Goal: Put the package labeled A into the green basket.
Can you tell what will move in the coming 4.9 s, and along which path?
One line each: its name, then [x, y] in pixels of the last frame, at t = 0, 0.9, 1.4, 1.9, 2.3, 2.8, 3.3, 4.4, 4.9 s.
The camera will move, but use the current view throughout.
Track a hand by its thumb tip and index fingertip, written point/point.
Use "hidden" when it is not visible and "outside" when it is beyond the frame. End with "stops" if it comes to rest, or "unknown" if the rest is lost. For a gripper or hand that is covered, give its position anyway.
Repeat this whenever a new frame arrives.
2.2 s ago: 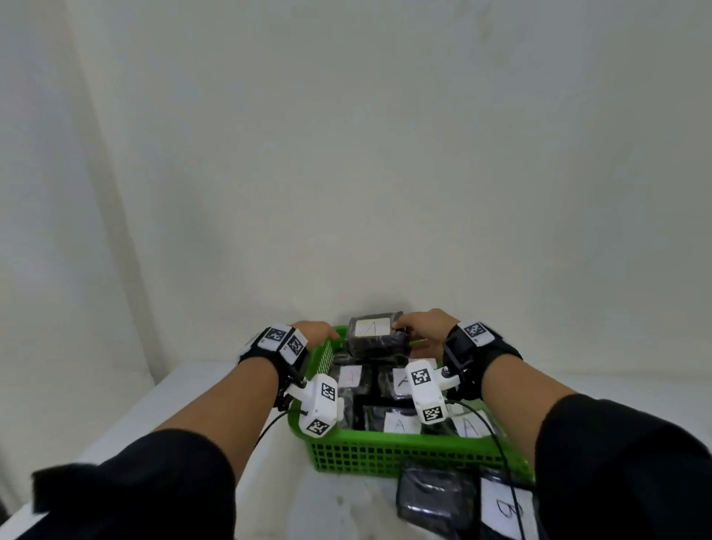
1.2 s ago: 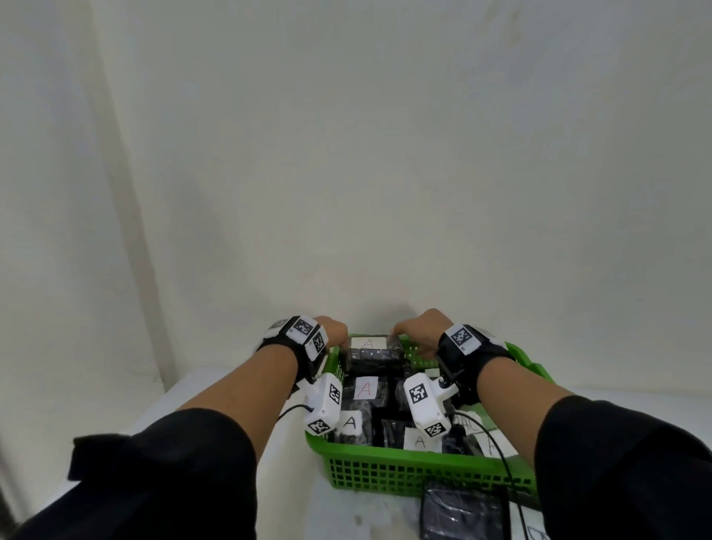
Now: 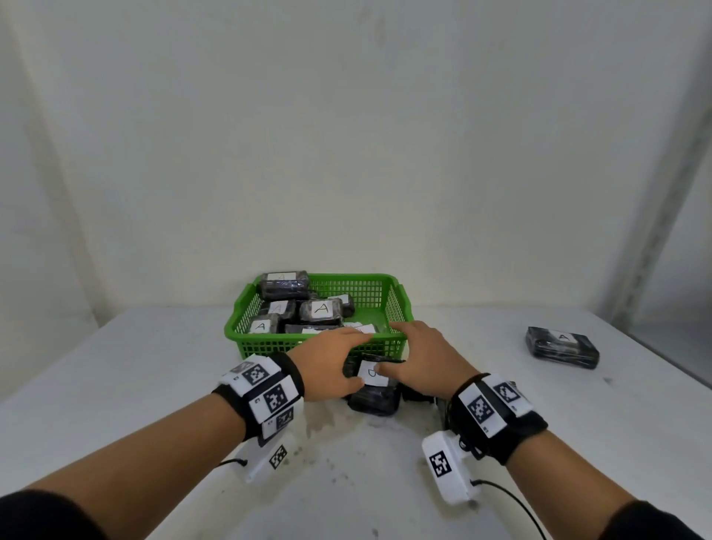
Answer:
black wrapped package labeled A: [353, 365] [332, 368] [341, 355] [348, 355] [351, 357] [350, 357] [356, 356] [356, 354] [357, 350]
left hand: [365, 379]/[373, 329] [335, 382]/[333, 345] [329, 353]/[333, 335] [331, 355]/[335, 337] [338, 362]/[341, 342] [333, 358]/[339, 340] [340, 367]/[345, 341] [338, 356]/[340, 331] [342, 378]/[344, 332]
right hand: [375, 366]/[391, 320] [346, 372]/[346, 350] [350, 351]/[350, 340] [364, 356]/[361, 340] [359, 359]/[361, 343] [358, 361]/[356, 339] [353, 367]/[356, 337] [359, 364]/[363, 335] [365, 348]/[361, 341]

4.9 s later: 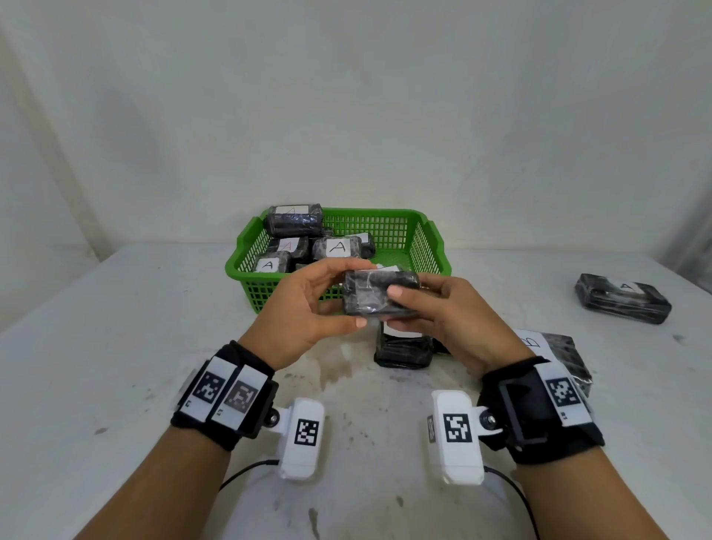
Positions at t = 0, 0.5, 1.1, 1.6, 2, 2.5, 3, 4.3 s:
black wrapped package labeled A: [379, 293] [380, 307] [375, 300] [376, 295] [374, 292] [373, 299] [368, 284] [364, 297]
left hand: [363, 325]/[365, 270] [368, 314]/[371, 282] [362, 315]/[364, 273] [358, 303]/[362, 269] [360, 308]/[360, 272] [361, 315]/[364, 279] [367, 308]/[361, 263] [358, 314]/[356, 263]
right hand: [392, 290]/[386, 282] [383, 306]/[385, 286] [386, 313]/[389, 272] [386, 309]/[386, 282] [384, 302]/[385, 280] [383, 288]/[388, 260] [374, 303]/[370, 278] [367, 309]/[373, 271]

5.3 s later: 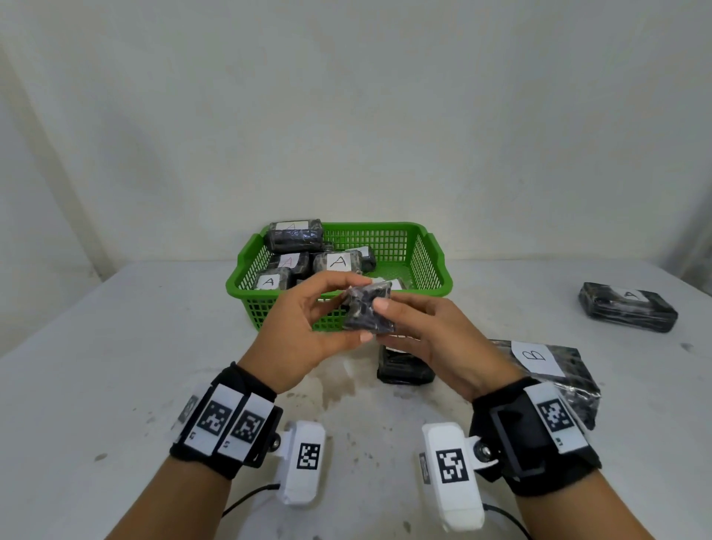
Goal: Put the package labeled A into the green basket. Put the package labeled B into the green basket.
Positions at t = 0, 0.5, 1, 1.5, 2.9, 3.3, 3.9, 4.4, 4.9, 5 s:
black wrapped package labeled A: [368, 307] [371, 305] [365, 311] [375, 305] [347, 232] stops
left hand: [369, 336]/[363, 282] [366, 329]/[357, 276] [357, 333]/[357, 277] [349, 303]/[360, 282] [282, 236]/[282, 237] [267, 235]/[267, 235] [266, 242]/[269, 237] [267, 240]/[271, 237] [277, 209]/[270, 208] [286, 193]/[275, 193]
right hand: [381, 305]/[368, 301] [371, 314]/[376, 284] [372, 323]/[369, 292] [384, 298]/[386, 292] [353, 224]/[364, 233] [350, 223]/[364, 237] [341, 230]/[355, 234] [345, 226]/[358, 233] [344, 197]/[362, 199] [343, 182]/[362, 179]

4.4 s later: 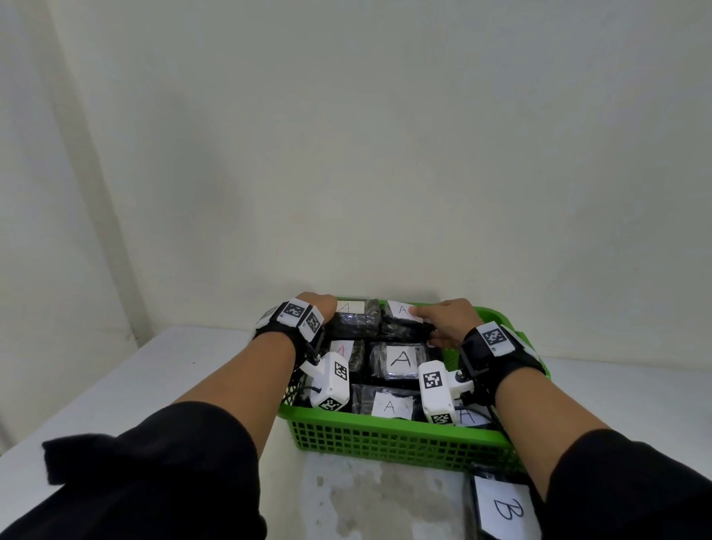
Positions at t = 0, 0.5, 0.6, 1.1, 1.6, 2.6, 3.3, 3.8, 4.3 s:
small black wrapped package labeled B: [506, 508] [506, 508] [506, 508] [506, 508] [506, 508] [487, 498] [463, 475] [468, 486] [476, 498]
left hand: [316, 316]/[321, 316] [333, 287]/[326, 289] [345, 272]/[335, 275] [461, 336]/[432, 281] [582, 532]/[537, 429] outside/[494, 509] [472, 512]/[464, 468] outside/[475, 487] outside/[477, 489]
right hand: [409, 311]/[424, 320] [414, 280]/[432, 281] [416, 266]/[436, 260] [473, 340]/[498, 283] [576, 518]/[559, 420] outside/[519, 464] [500, 527]/[485, 486] [496, 529]/[488, 472] outside/[495, 465]

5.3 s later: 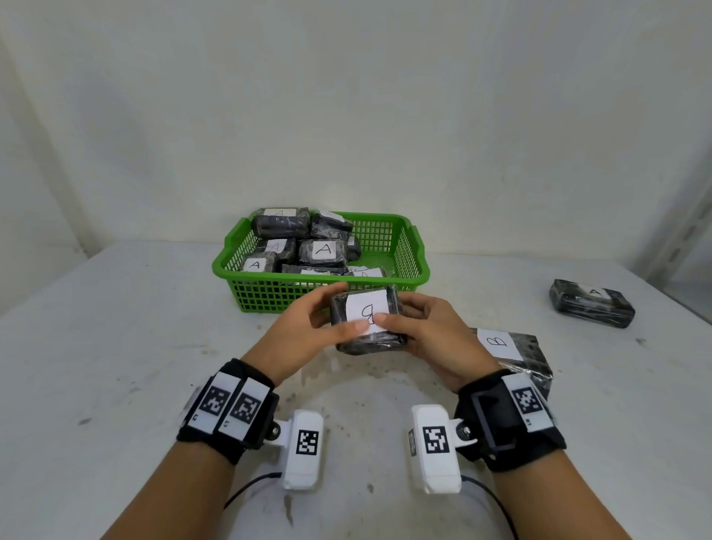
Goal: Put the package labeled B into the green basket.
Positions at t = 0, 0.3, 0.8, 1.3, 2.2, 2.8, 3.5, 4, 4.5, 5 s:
small black wrapped package labeled B: [368, 320] [373, 325] [368, 320] [365, 312] [364, 311] [367, 310] [363, 316] [367, 299] [364, 305] [364, 308]
left hand: [364, 327]/[354, 288] [358, 324]/[358, 303] [352, 321]/[352, 296] [350, 326]/[347, 290] [363, 318]/[353, 291] [363, 344]/[354, 279] [354, 313]/[348, 283] [351, 319]/[346, 278] [354, 307]/[351, 281] [361, 312]/[346, 282]
right hand: [376, 320]/[377, 302] [372, 311]/[376, 298] [371, 317]/[377, 297] [381, 294]/[370, 302] [371, 322]/[379, 289] [377, 313]/[374, 304] [373, 318]/[373, 302] [385, 291]/[367, 294] [374, 310]/[361, 294] [375, 318]/[369, 289]

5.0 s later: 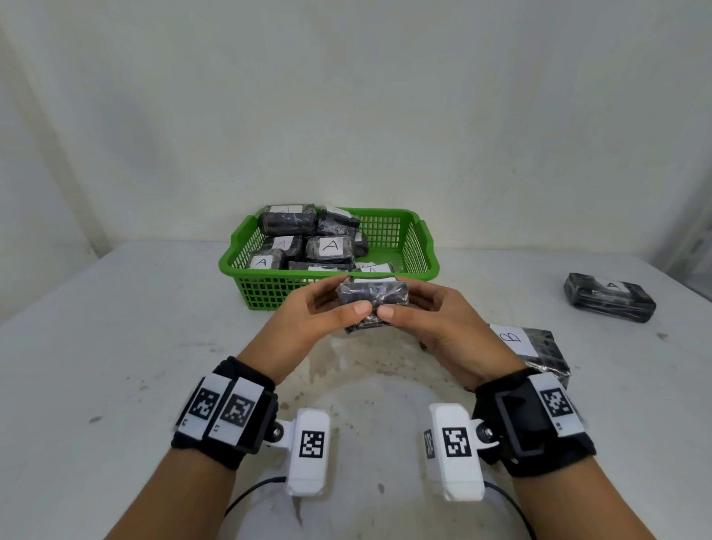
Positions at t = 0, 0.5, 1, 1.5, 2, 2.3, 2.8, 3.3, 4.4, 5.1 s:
small black wrapped package labeled B: [373, 303] [372, 299] [368, 306] [374, 309] [370, 304] [371, 308] [374, 300] [382, 310] [374, 251] [372, 251]
left hand: [369, 307]/[354, 277] [367, 332]/[351, 262] [363, 322]/[358, 271] [377, 313]/[370, 297] [364, 303]/[367, 296] [363, 300]/[367, 298] [356, 302]/[359, 295] [365, 290]/[368, 297] [260, 239]/[253, 242] [256, 238]/[252, 240]
right hand: [383, 313]/[377, 284] [385, 293]/[371, 292] [392, 281]/[375, 285] [382, 302]/[373, 300] [378, 308]/[373, 304] [375, 304]/[374, 292] [391, 298]/[395, 294] [394, 292]/[398, 283] [382, 244]/[392, 249] [380, 258]/[392, 255]

